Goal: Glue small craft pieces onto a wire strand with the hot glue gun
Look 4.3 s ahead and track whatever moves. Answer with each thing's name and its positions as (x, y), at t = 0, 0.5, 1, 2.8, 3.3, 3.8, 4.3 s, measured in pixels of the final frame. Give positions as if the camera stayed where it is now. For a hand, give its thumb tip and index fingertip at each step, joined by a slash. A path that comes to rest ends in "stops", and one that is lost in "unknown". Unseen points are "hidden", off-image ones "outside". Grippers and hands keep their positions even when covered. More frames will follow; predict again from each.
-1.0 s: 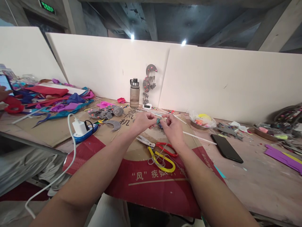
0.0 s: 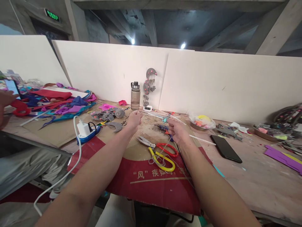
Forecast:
small teal craft piece on a thin strand: (164, 120) (163, 122) (160, 124) (159, 119) stops
left hand: (144, 114)/(138, 116) (151, 116)/(150, 119) (156, 119)/(157, 122) (159, 121)/(157, 121) (162, 120)/(159, 120) (161, 120)/(157, 122) (160, 121)/(156, 123)
right hand: (166, 121)/(172, 122) (164, 121)/(169, 123) (162, 122)/(163, 125) (165, 119)/(165, 118) (164, 121)/(163, 121) stops

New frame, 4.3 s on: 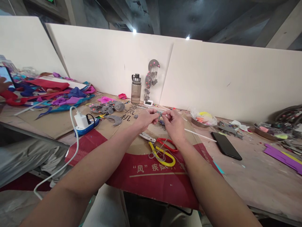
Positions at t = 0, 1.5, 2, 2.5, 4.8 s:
small teal craft piece on a thin strand: (160, 114) (159, 114) (158, 109) (154, 105) (147, 100)
blue hot glue gun: (162, 123) (162, 123) (169, 125) (174, 114) (166, 107)
left hand: (161, 115)/(157, 117) (160, 113)/(156, 116) (159, 109)/(156, 112) (156, 106)/(153, 109) (151, 101)/(148, 105)
right hand: (164, 116)/(163, 116) (163, 115)/(162, 117) (168, 129)/(171, 130) (170, 120)/(171, 118) (163, 117)/(164, 111)

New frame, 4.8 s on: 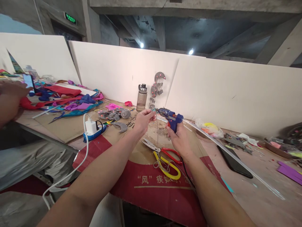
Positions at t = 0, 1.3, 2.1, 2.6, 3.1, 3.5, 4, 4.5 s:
small teal craft piece on a thin strand: (154, 110) (154, 110) (154, 110) (158, 113) (162, 118) (166, 120) stops
blue hot glue gun: (172, 118) (171, 118) (171, 118) (176, 129) (171, 133) stops
left hand: (158, 111)/(154, 115) (158, 111)/(155, 115) (157, 112)/(154, 114) (160, 115)/(156, 116) (163, 120)/(162, 120) (167, 122)/(164, 122) stops
right hand: (168, 127)/(170, 122) (168, 127)/(168, 122) (169, 127)/(170, 122) (171, 134)/(175, 137) (170, 122)/(172, 123) (169, 125)/(169, 123) stops

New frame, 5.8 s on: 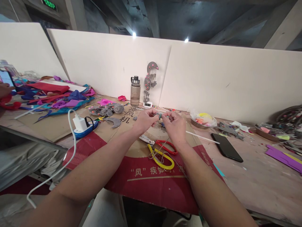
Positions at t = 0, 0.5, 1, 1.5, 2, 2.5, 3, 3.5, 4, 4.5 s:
left hand: (160, 117)/(158, 117) (162, 118)/(158, 119) (159, 114)/(160, 115) (151, 107)/(144, 116) (156, 114)/(156, 114) (160, 121)/(159, 121) (160, 121)/(159, 121) (157, 121)/(157, 121) (157, 118)/(154, 119) (162, 118)/(161, 117)
right hand: (164, 117)/(163, 117) (162, 117)/(162, 119) (164, 115)/(170, 119) (163, 115)/(169, 120) (163, 116)/(166, 119) (162, 118)/(164, 121) (161, 119)/(163, 121) (160, 119)/(161, 120) (162, 115)/(162, 119) (163, 115)/(164, 120)

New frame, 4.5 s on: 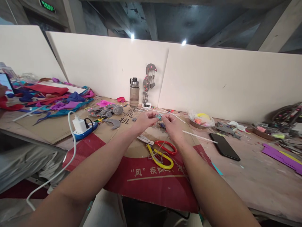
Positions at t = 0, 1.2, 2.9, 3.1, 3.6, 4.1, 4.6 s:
small teal craft piece on a thin strand: (159, 117) (158, 118) (150, 108) (149, 106) (146, 103) stops
blue hot glue gun: (162, 125) hidden (168, 127) (174, 111) (167, 107) (165, 108) (163, 109)
left hand: (161, 119)/(160, 118) (156, 118)/(156, 118) (152, 106)/(148, 109) (151, 105)/(149, 108) (148, 103)/(146, 105) stops
right hand: (162, 116)/(162, 120) (160, 117)/(160, 121) (168, 130)/(169, 130) (170, 119)/(170, 117) (163, 117)/(166, 114) (163, 117)/(166, 107) (162, 117)/(165, 108)

